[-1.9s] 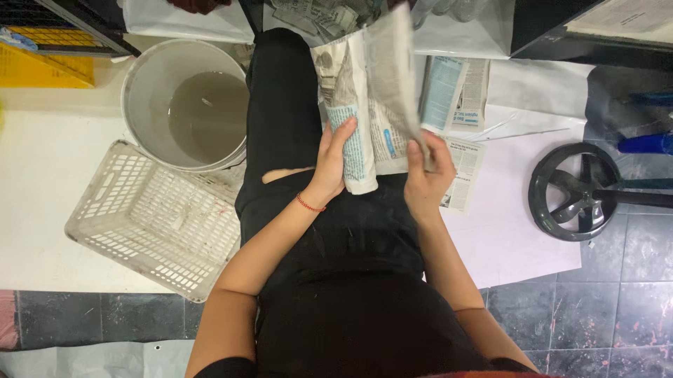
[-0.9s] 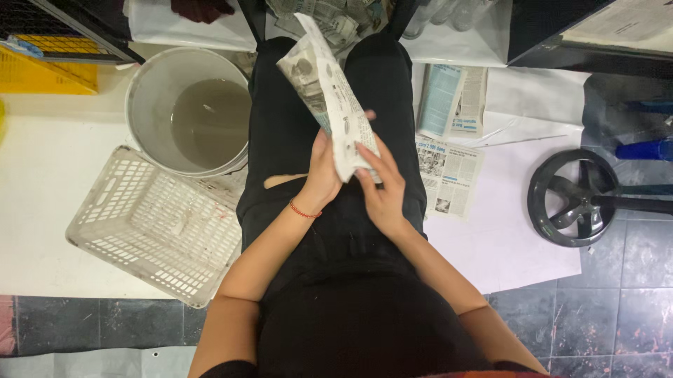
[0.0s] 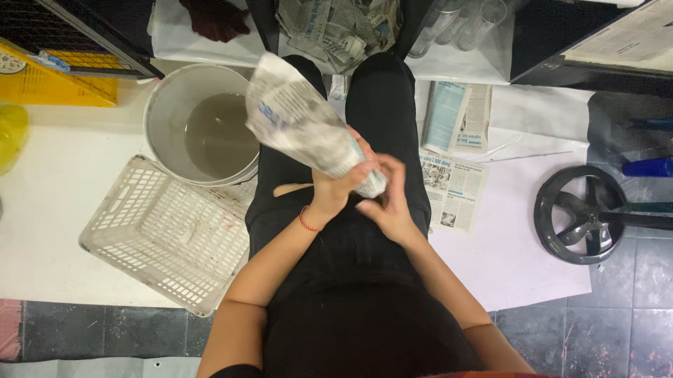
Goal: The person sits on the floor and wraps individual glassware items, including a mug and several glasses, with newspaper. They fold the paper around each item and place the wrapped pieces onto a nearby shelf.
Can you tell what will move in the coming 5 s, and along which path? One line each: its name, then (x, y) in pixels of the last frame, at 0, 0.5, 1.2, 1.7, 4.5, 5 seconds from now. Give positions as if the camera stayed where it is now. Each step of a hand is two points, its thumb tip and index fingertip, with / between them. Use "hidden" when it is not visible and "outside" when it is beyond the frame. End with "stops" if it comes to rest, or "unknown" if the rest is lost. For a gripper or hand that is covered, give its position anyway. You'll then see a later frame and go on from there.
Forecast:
newspaper-wrapped glass: (319, 131) (400, 214) (390, 176) (389, 177) hidden hidden
left hand: (372, 169)/(362, 142) (402, 233)/(381, 196) (389, 194)/(372, 175) (385, 181)/(375, 171) unknown
right hand: (362, 202)/(378, 159) (381, 194)/(392, 168) (387, 183)/(404, 158) (385, 189)/(399, 162) (181, 15)/outside (204, 26)/outside

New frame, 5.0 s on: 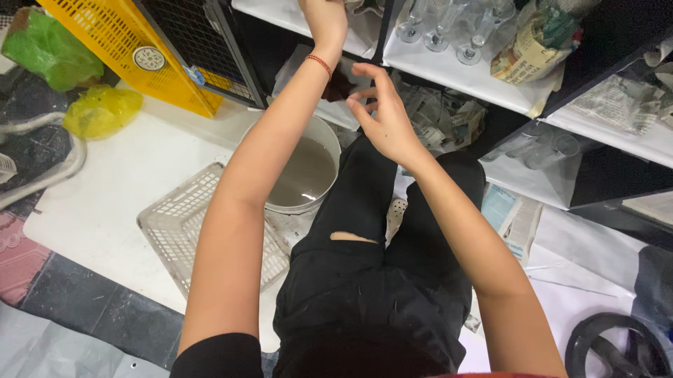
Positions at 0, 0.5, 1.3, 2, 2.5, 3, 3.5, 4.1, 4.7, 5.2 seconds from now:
newspaper sheet with blue headline: hidden hidden hidden hidden hidden hidden hidden (413, 126) (440, 145) (463, 217)
right hand: (351, 104)/(356, 66) (362, 93)/(371, 65) (488, 226)/(489, 217) (413, 331)/(417, 324) (400, 321)/(410, 315) (400, 291)/(407, 288) (423, 158)/(426, 154) (421, 146)/(428, 133) (443, 166)/(468, 150) (506, 219)/(508, 213)

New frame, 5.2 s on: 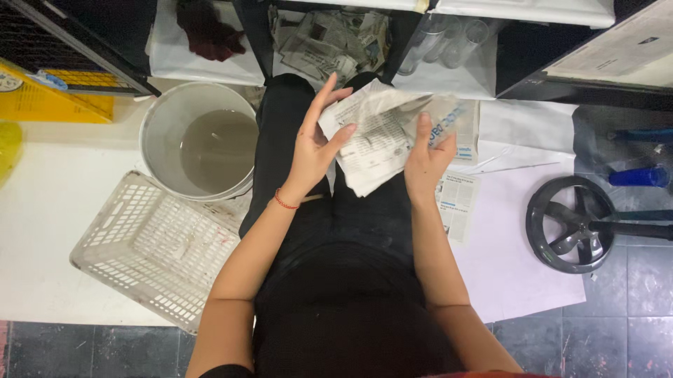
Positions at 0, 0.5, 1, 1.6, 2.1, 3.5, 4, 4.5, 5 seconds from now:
newspaper sheet with blue headline: (381, 131) (398, 136) (401, 126) (432, 114) (434, 115) (410, 176) (389, 170) (379, 169) (359, 138)
clear drinking glass: (465, 43) hidden hidden hidden hidden (498, 132) (476, 146) (431, 152) (432, 131)
left hand: (355, 129)/(333, 76) (391, 178)/(389, 135) (381, 109)/(381, 118) (413, 100)/(419, 98) (412, 101)/(413, 104) (440, 219)/(448, 181) (431, 263)/(450, 210) (382, 227)/(376, 224) (344, 169)/(338, 178)
right hand: (424, 117)/(426, 110) (419, 136)/(420, 126) (430, 120)/(438, 111) (444, 80)/(467, 50) (465, 71)/(472, 71) (476, 160)/(499, 158) (452, 178)/(479, 177) (411, 158)/(425, 152) (408, 139)/(420, 122)

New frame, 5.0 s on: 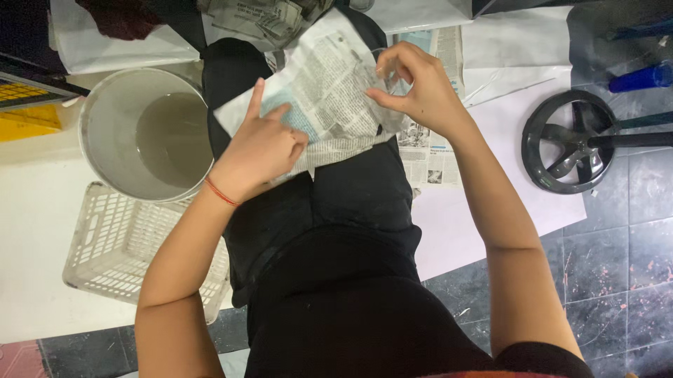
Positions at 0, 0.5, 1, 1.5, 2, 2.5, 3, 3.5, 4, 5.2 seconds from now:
newspaper sheet with blue headline: (313, 102) (312, 110) (308, 106) (304, 102) (301, 111) (310, 131) (307, 132) (323, 142) (324, 134) (325, 132)
clear drinking glass: (385, 92) (391, 108) (397, 119) (402, 115) (385, 122) (373, 125) (381, 128) (387, 126) (386, 123) (371, 110)
left hand: (301, 144)/(297, 155) (362, 191)/(364, 169) (376, 127)/(390, 96) (380, 141)/(387, 67) (366, 143)/(375, 68) (360, 127)/(378, 96) (359, 146)/(384, 98) (356, 139)/(379, 104) (353, 126)/(378, 92) (357, 76)/(373, 67)
right hand: (368, 96)/(380, 72) (371, 108)/(370, 58) (384, 110)/(396, 70) (392, 103)/(402, 79) (379, 103)/(389, 86) (374, 117)/(387, 97) (376, 134)/(389, 129) (375, 144)/(403, 113) (382, 145)/(399, 104) (366, 132)/(384, 109)

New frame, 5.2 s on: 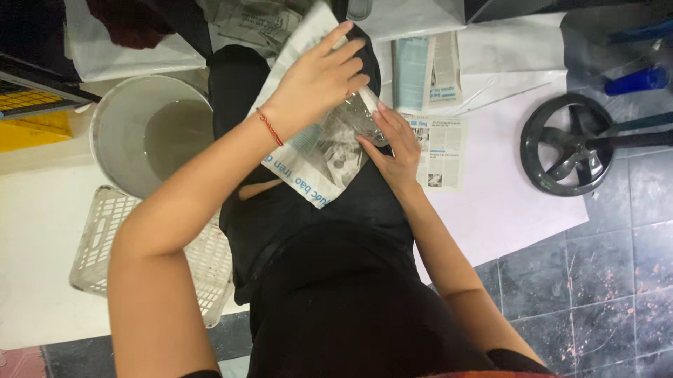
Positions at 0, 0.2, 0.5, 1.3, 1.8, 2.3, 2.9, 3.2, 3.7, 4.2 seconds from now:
newspaper sheet with blue headline: (321, 136) (316, 131) (309, 127) (327, 135) (313, 113) (301, 114) (307, 136) (307, 134) (298, 143) (391, 175)
left hand: (348, 83)/(362, 75) (332, 62)/(326, 63) (288, 40)/(292, 35) (348, 125)/(370, 97) (346, 131)/(371, 103) (340, 142)/(363, 121) (341, 160)/(359, 130) (337, 156)/(350, 134) (330, 163)/(342, 140) (383, 249)/(393, 262)
right hand: (361, 138)/(376, 114) (361, 139)/(374, 116) (359, 144)/(370, 122) (364, 142)/(381, 105) (360, 143)/(378, 109) (356, 157)/(367, 131) (357, 169)/(365, 139) (352, 176)/(358, 145) (342, 184)/(355, 152) (371, 159)/(400, 137)

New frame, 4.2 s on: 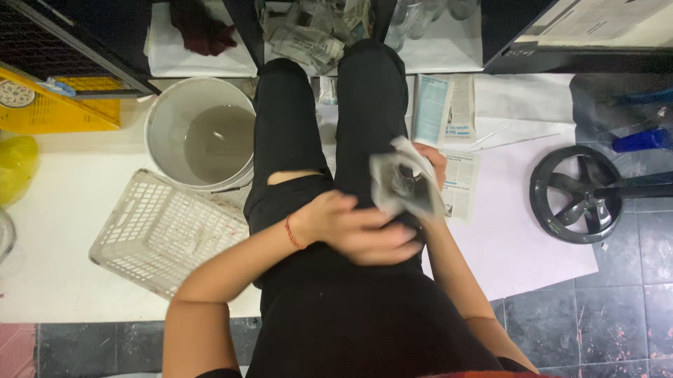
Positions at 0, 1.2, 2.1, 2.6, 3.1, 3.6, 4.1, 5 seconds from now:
newspaper sheet with blue headline: (406, 183) (395, 191) (376, 185) (380, 185) (364, 176) (282, 116) outside outside
left hand: (397, 232)/(407, 235) (369, 214)/(387, 194) (370, 202)/(372, 191) (371, 187)/(370, 181) (366, 187)/(358, 181) (271, 108)/(262, 104) (140, 22)/outside outside
right hand: (389, 172)/(416, 151) (379, 189)/(399, 162) (366, 196)/(381, 169) (364, 197)/(379, 169) (357, 189)/(370, 163) (280, 142)/(288, 100) outside outside

